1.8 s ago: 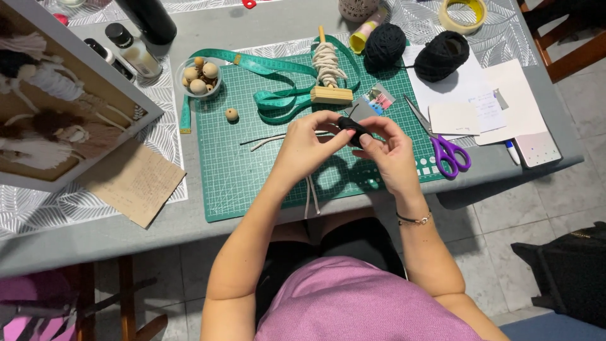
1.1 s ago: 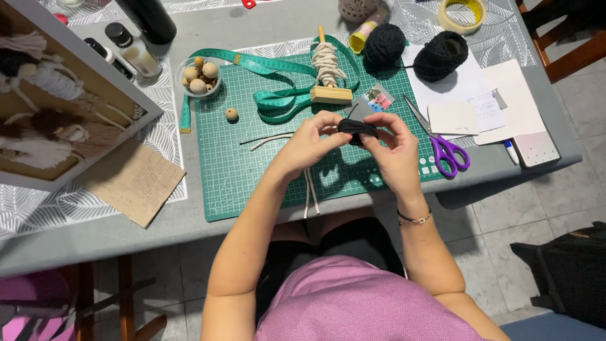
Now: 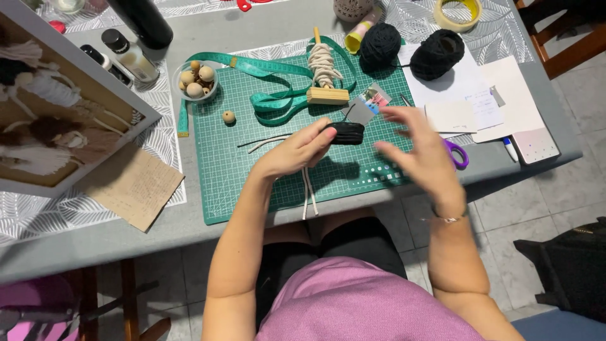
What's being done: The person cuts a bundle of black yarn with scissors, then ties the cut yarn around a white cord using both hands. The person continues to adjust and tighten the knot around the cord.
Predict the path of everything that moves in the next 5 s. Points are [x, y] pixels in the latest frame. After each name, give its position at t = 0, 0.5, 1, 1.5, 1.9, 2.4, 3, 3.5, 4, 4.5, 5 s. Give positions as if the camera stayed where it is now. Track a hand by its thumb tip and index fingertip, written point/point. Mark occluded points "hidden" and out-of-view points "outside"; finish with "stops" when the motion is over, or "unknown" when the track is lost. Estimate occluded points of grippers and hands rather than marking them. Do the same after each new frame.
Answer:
black yarn bundle: [345, 133] [339, 125] [331, 108] [337, 113] [336, 121] [335, 124] [339, 129] [332, 126] [335, 129] stops
purple-handled scissors: [441, 144] [434, 141] [396, 194] [356, 163] [357, 155] [357, 156] [358, 157] [354, 157] [357, 160] [357, 154] [358, 160]
left hand: [334, 129]/[330, 147] [320, 124]/[318, 136] [310, 103]/[325, 117] [317, 111]/[330, 122] [313, 122]/[321, 135] [312, 125]/[315, 138] [319, 132]/[321, 146] [308, 126]/[319, 133] [312, 127]/[320, 137] [320, 138]/[332, 140] [314, 131]/[318, 144]
right hand: [375, 144]/[382, 108] [444, 164]/[451, 136] [399, 226]/[385, 223] [393, 182]/[333, 186] [398, 181]/[336, 181] [397, 178]/[339, 183] [399, 179]/[342, 184] [399, 177]/[339, 184] [388, 172]/[347, 184] [401, 172]/[342, 181] [390, 173]/[346, 184]

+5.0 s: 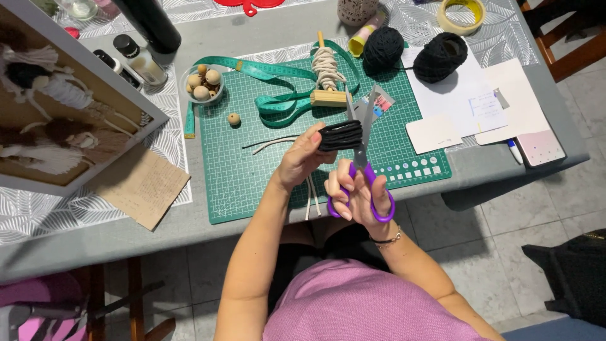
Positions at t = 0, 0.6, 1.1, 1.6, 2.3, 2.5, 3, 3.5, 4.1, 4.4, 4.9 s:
black yarn bundle: [340, 135] [342, 138] [339, 138] [339, 138] [337, 139] [325, 137] [321, 140] [316, 147] [334, 127] [333, 120] [331, 126]
purple-handled scissors: [361, 161] [364, 158] [364, 161] [363, 155] [423, 121] [439, 122] [432, 124] stops
left hand: [319, 133]/[323, 145] [325, 136]/[328, 146] [320, 135]/[325, 147] [318, 135]/[325, 145] [330, 139]/[324, 153] [323, 143]/[308, 156] [322, 134]/[314, 150] [326, 125]/[316, 143] [333, 142]/[331, 142] [330, 125]/[345, 121] [334, 125]/[340, 136]
right hand: [393, 175]/[349, 185] [405, 174]/[352, 183] [399, 175]/[356, 188] [401, 165]/[352, 178] [397, 145]/[414, 128] [443, 150]/[453, 120] [311, 150]/[307, 107] [320, 139]/[307, 103] [327, 131]/[320, 125] [338, 118]/[332, 111] [335, 119]/[326, 101]

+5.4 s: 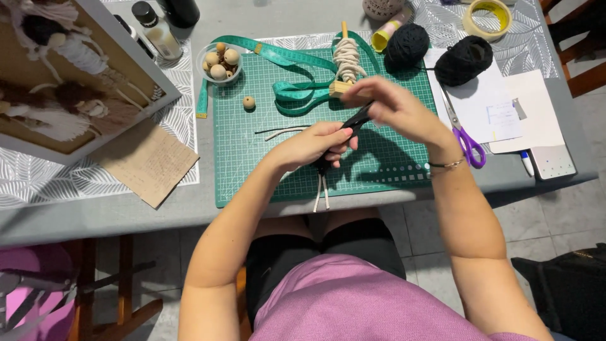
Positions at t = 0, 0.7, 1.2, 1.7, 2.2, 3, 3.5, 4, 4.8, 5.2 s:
black yarn bundle: [346, 127] [334, 151] [326, 151] [318, 151] [317, 146] [265, 159] [270, 133] [264, 139] [298, 157] [317, 150]
knotted white cord with black strand: [321, 176] [321, 176] [321, 176] [321, 176] [321, 176] [312, 139] [316, 153] [314, 162] [348, 135] [357, 123]
left hand: [352, 130]/[349, 146] [330, 167]/[344, 165] [327, 149]/[340, 149] [324, 144]/[336, 153] [312, 138]/[329, 135] [259, 150]/[274, 153] [263, 123]/[280, 122] [256, 127]/[273, 124] [296, 144]/[306, 147] [321, 137]/[325, 146]
right hand: [363, 106]/[346, 90] [341, 133]/[340, 125] [318, 145]/[316, 134] [317, 137]/[315, 130] [334, 176]/[325, 173] [325, 127]/[329, 124] [329, 141]/[335, 138] [304, 149]/[310, 135] [372, 110]/[363, 100] [360, 112]/[367, 105]

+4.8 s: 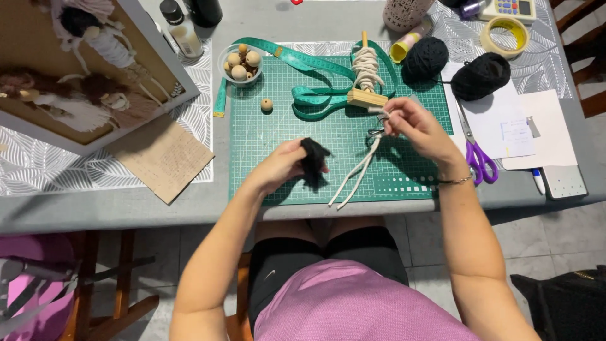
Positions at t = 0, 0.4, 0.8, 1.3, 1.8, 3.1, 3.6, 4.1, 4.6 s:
black yarn bundle: [313, 161] [331, 156] [329, 150] [301, 119] [329, 147] [336, 149] stops
knotted white cord with black strand: [375, 143] [389, 132] [393, 127] stops
left hand: [312, 148]/[322, 152] [337, 143]/[340, 152] [334, 145]/[340, 153] [306, 111]/[311, 125] [336, 138]/[343, 148] [324, 170]/[342, 153] [322, 178]/[343, 150] [320, 176]/[344, 150] [323, 177]/[339, 154]
right hand: [390, 119]/[381, 109] [379, 120]/[385, 114] [326, 143]/[324, 131] [311, 252]/[282, 214] [344, 143]/[339, 136] [324, 146]/[335, 137] [328, 147]/[331, 137] [332, 124]/[332, 114] [337, 153]/[317, 135]

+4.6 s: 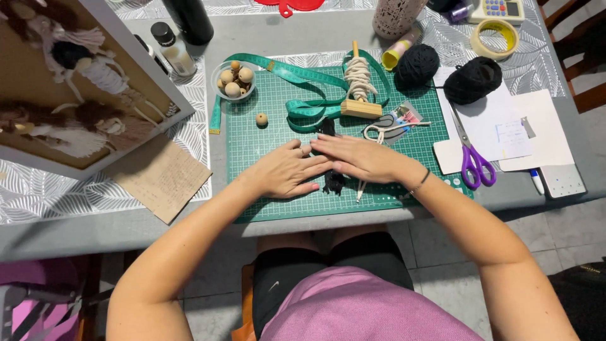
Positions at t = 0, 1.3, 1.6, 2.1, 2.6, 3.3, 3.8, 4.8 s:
knotted white cord with black strand: [381, 136] [382, 160] [338, 168] [335, 167] stops
left hand: [321, 188]/[335, 163] [319, 186]/[342, 160] [319, 187]/[337, 161] [318, 190]/[335, 162] [302, 172]/[319, 147] [317, 154]/[314, 150] [329, 154]/[328, 148] [332, 156]/[329, 153]
right hand: [333, 164]/[312, 146] [384, 151]/[385, 149] [340, 153]/[338, 150] [336, 152]/[334, 148] [336, 155]/[334, 151] [346, 155]/[345, 144] [350, 155]/[354, 149] [344, 193]/[353, 191]

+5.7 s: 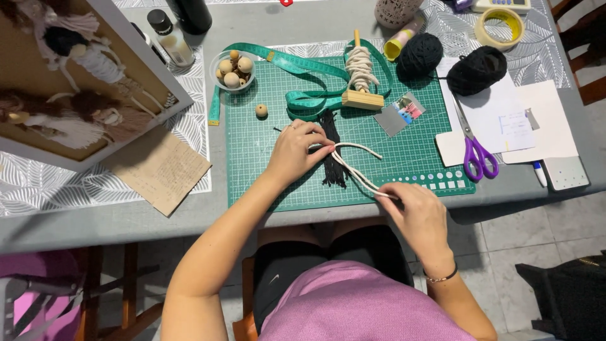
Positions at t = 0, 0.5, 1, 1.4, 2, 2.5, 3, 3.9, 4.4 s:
right hand: [381, 200]/[380, 193] [389, 195]/[390, 182] [360, 168]/[365, 165] [365, 162]/[361, 147] [359, 205]/[358, 183] [366, 204]/[359, 197] [353, 206]/[348, 203] [400, 162]/[397, 160] [400, 136]/[399, 134]

